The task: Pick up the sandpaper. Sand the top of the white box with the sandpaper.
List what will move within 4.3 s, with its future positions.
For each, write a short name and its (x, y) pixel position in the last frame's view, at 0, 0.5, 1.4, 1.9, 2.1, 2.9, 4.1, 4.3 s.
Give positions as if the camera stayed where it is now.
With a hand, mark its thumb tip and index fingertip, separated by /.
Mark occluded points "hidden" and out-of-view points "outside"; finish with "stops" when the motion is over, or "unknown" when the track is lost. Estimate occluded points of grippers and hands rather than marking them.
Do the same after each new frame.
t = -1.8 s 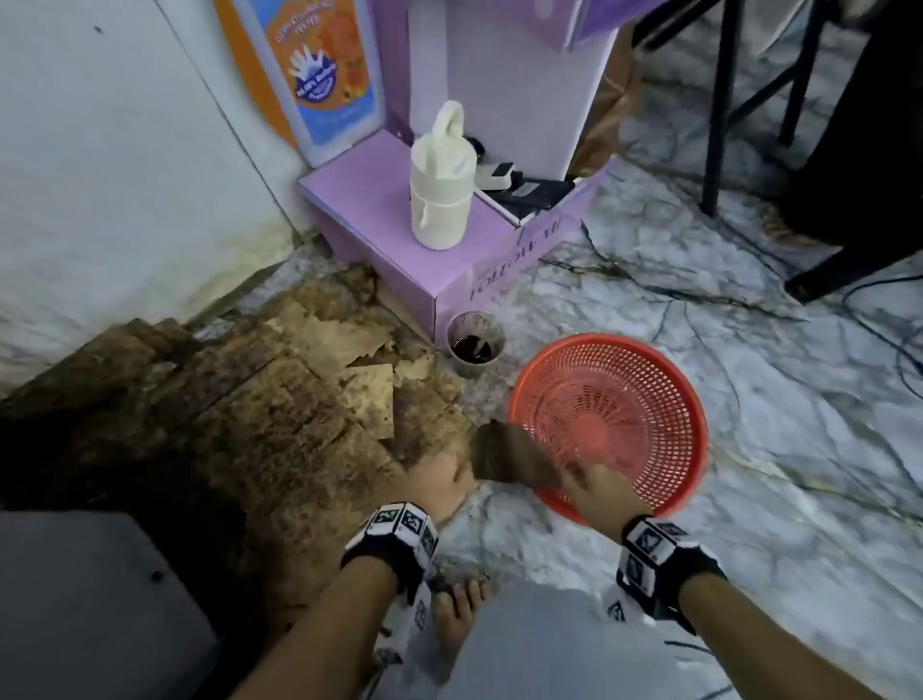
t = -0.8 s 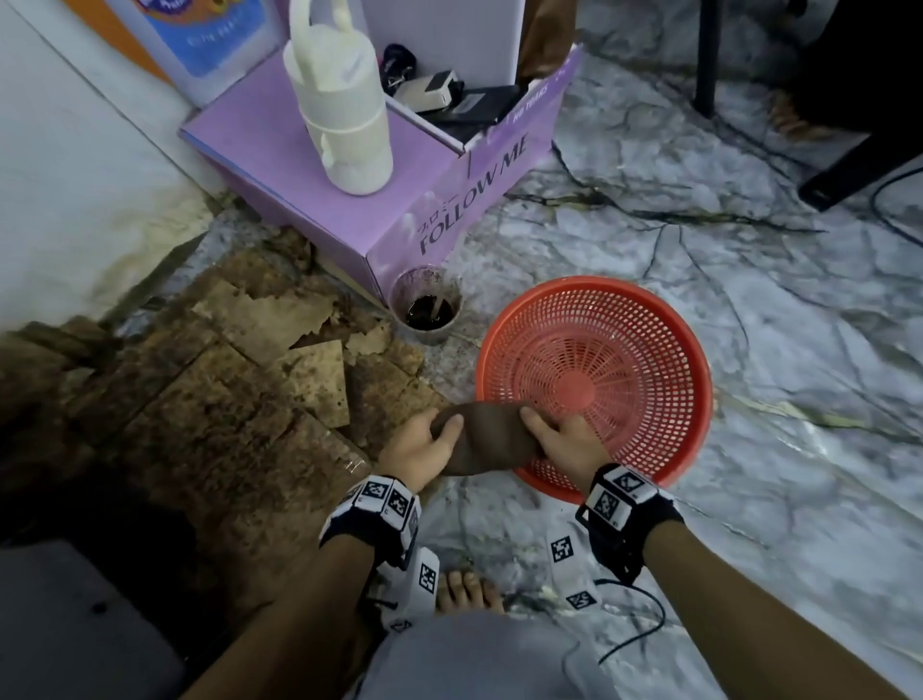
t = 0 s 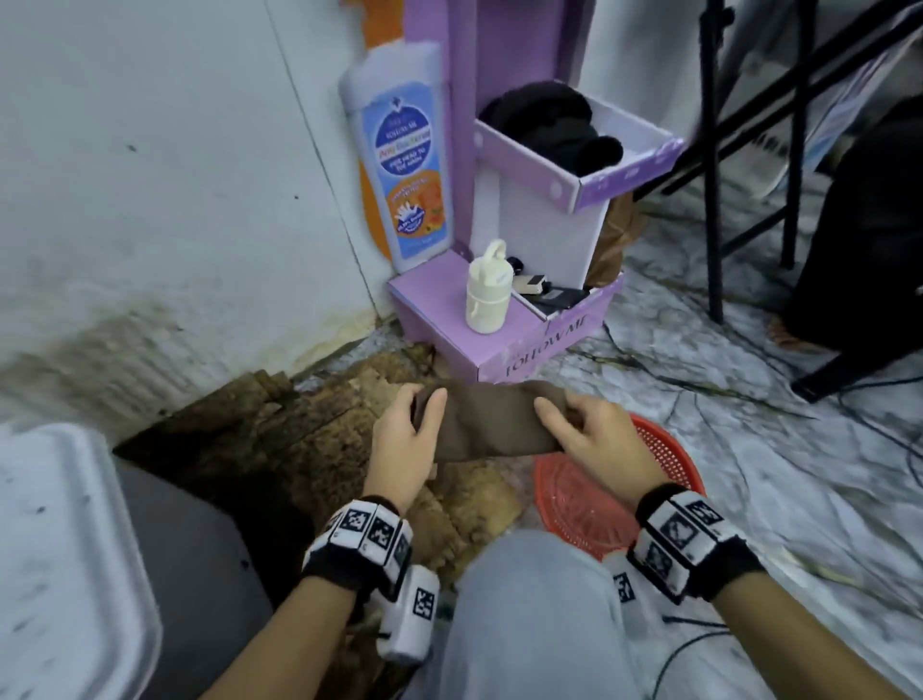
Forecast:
dark brown sandpaper sheet: (489, 419) (190, 486) outside outside outside (16, 644) (14, 627) (21, 559)
left hand: (439, 393)/(436, 412) (68, 464)/(99, 490) outside outside outside outside outside outside
right hand: (541, 405)/(563, 436) (264, 433)/(334, 465) outside outside outside outside outside outside

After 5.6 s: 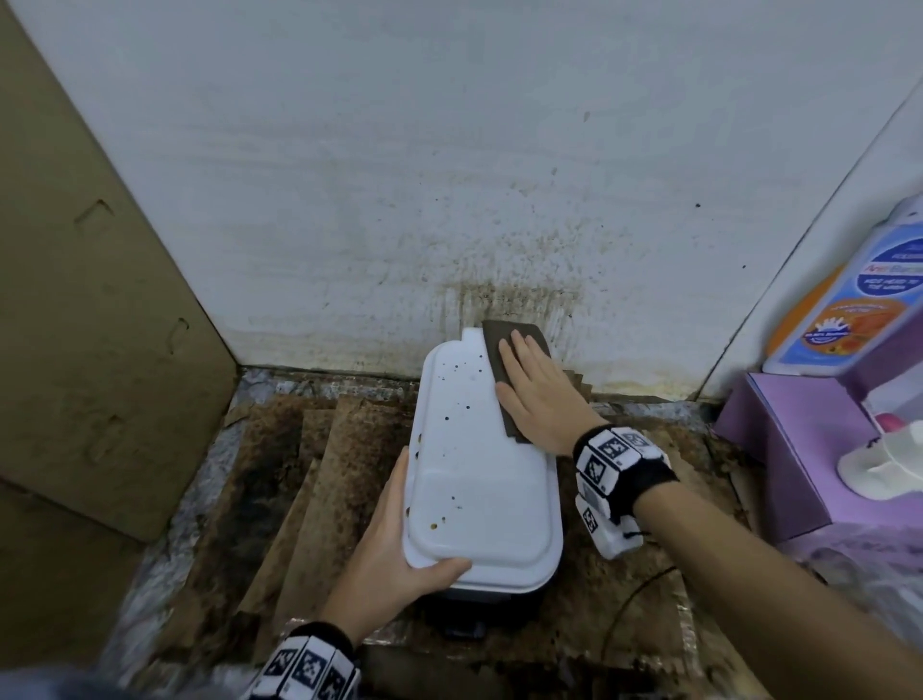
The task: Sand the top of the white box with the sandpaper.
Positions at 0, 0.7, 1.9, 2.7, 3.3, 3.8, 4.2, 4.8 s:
dark brown sandpaper sheet: (519, 378) (526, 451) (523, 378) (531, 457) (529, 470) (532, 454) (547, 402) (555, 471)
right hand: (500, 382)/(508, 345) (504, 455)/(510, 402) (513, 365)/(515, 349) (511, 458)/(522, 406) (511, 476)/(516, 421) (521, 452)/(535, 402) (542, 394)/(552, 361) (553, 487)/(557, 435)

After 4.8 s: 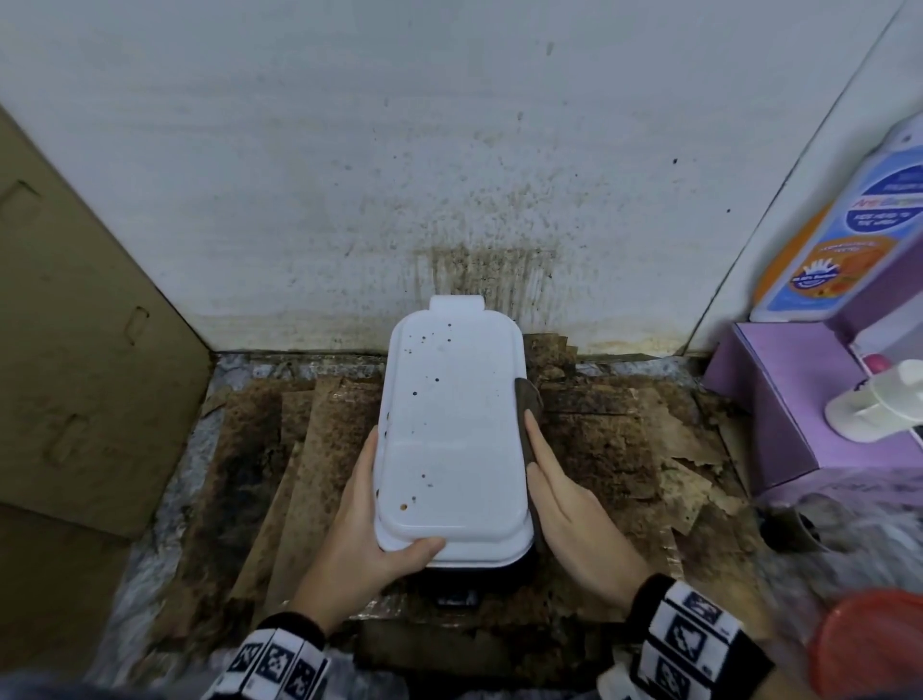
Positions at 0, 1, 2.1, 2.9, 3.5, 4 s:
dark brown sandpaper sheet: (529, 440) (535, 464) (502, 456) (500, 434) (501, 358) (497, 447)
right hand: (527, 457)/(531, 403) (538, 496)/(520, 462) (469, 464)/(475, 401) (471, 439)/(476, 385) (469, 356)/(479, 317) (461, 450)/(471, 394)

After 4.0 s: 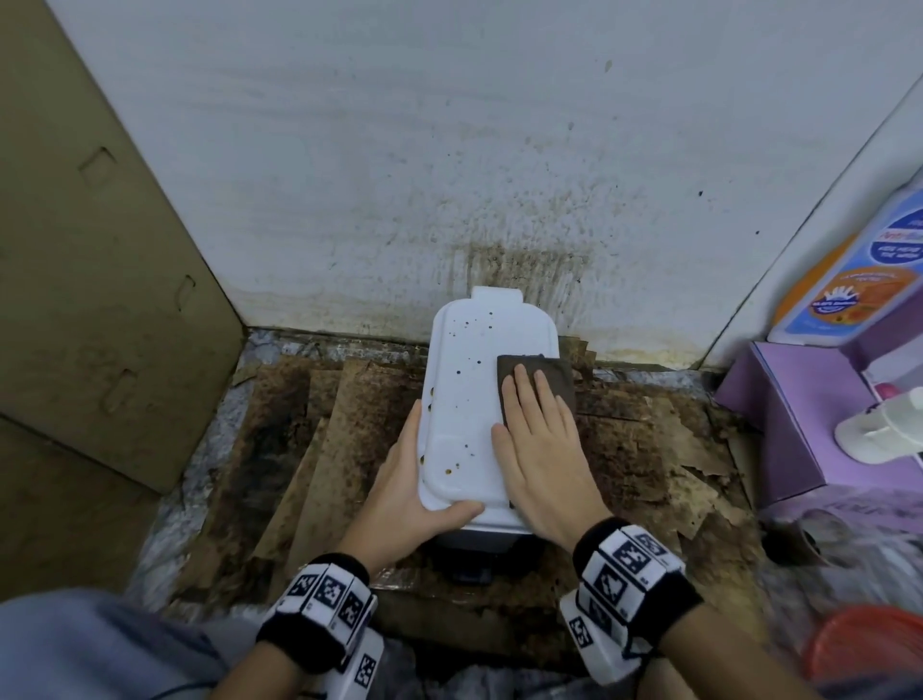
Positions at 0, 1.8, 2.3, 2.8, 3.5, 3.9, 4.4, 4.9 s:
dark brown sandpaper sheet: (535, 426) (455, 436) (454, 389) (457, 369) (463, 359) (466, 343) (461, 400) (476, 325)
left hand: (483, 502)/(422, 395) (492, 440)/(457, 370) (484, 378)/(466, 332) (481, 362)/(465, 318) (491, 355)/(473, 313) (493, 342)/(474, 299) (494, 397)/(476, 343) (506, 323)/(486, 283)

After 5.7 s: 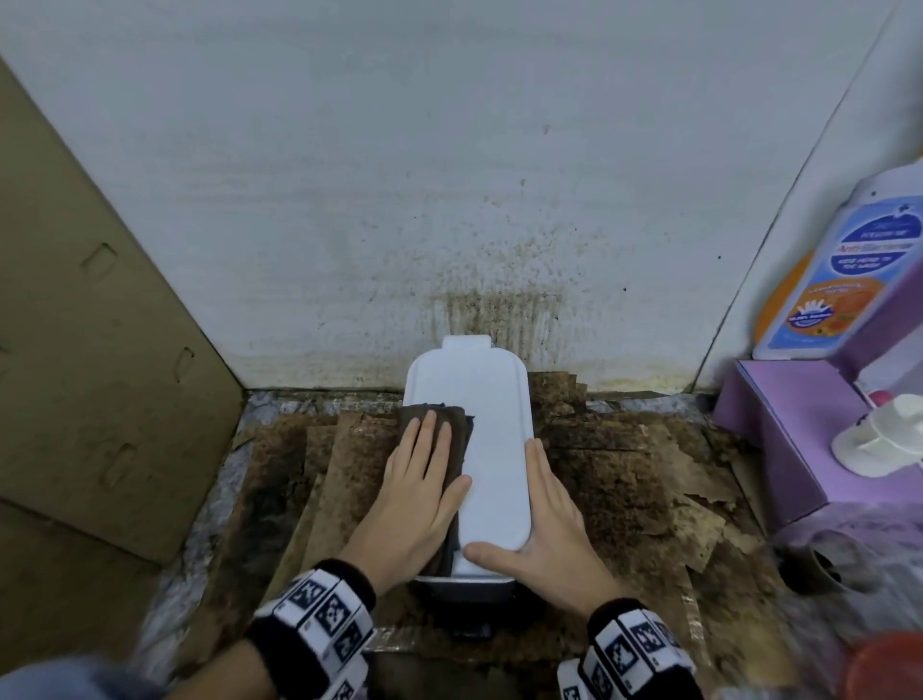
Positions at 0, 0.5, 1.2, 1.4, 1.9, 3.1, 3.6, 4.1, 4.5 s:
dark brown sandpaper sheet: (434, 483) (435, 386) (422, 496) (425, 493) (425, 411) (432, 391) (425, 449) (455, 421) (478, 409)
left hand: (464, 479)/(444, 423) (460, 379)/(438, 344) (453, 493)/(427, 432) (452, 484)/(430, 426) (455, 405)/(431, 365) (459, 386)/(435, 350) (456, 443)/(432, 395) (484, 422)/(468, 375) (511, 407)/(490, 363)
right hand: (466, 548)/(537, 436) (463, 541)/(535, 433) (462, 548)/(532, 437) (461, 544)/(531, 436) (462, 546)/(530, 435) (462, 541)/(531, 434) (460, 546)/(531, 437) (461, 544)/(547, 432) (464, 548)/(559, 434)

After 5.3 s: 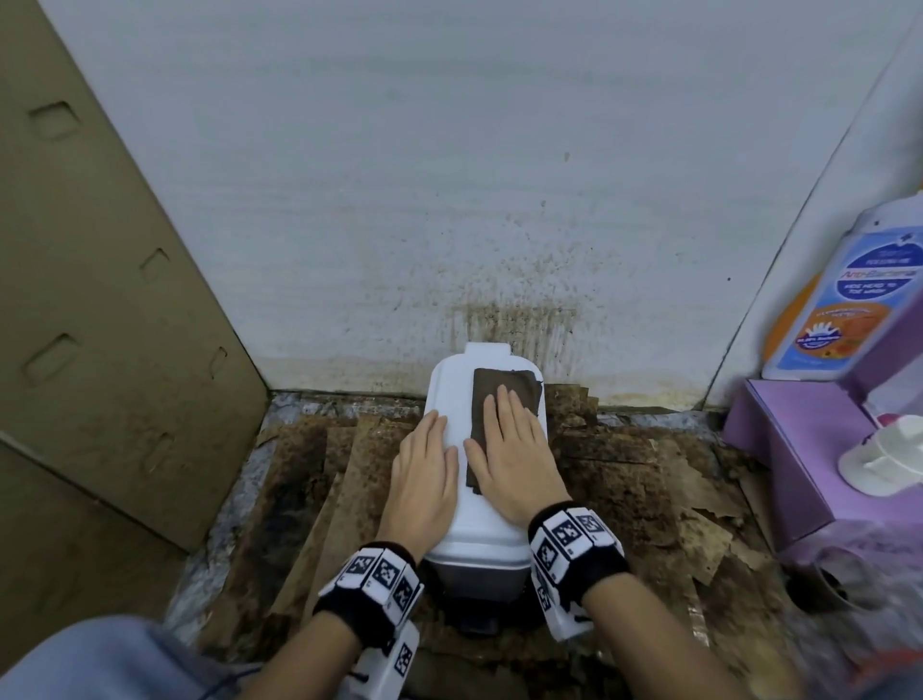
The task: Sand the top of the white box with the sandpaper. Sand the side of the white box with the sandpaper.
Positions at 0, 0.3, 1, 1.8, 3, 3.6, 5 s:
dark brown sandpaper sheet: (503, 430) (521, 464) (511, 485) (463, 468) (438, 482) (503, 534) (491, 525)
white lidded box with gray sides: (482, 468) (482, 468) (454, 467) (425, 455) (415, 452) stops
left hand: (451, 445)/(442, 413) (456, 450)/(442, 412) (402, 468)/(446, 409) (433, 455)/(409, 406) (406, 451)/(383, 404) stops
right hand: (473, 435)/(491, 396) (497, 475)/(520, 426) (508, 490)/(522, 447) (461, 472)/(464, 440) (431, 498)/(440, 459) (494, 535)/(508, 516) (481, 524)/(496, 502)

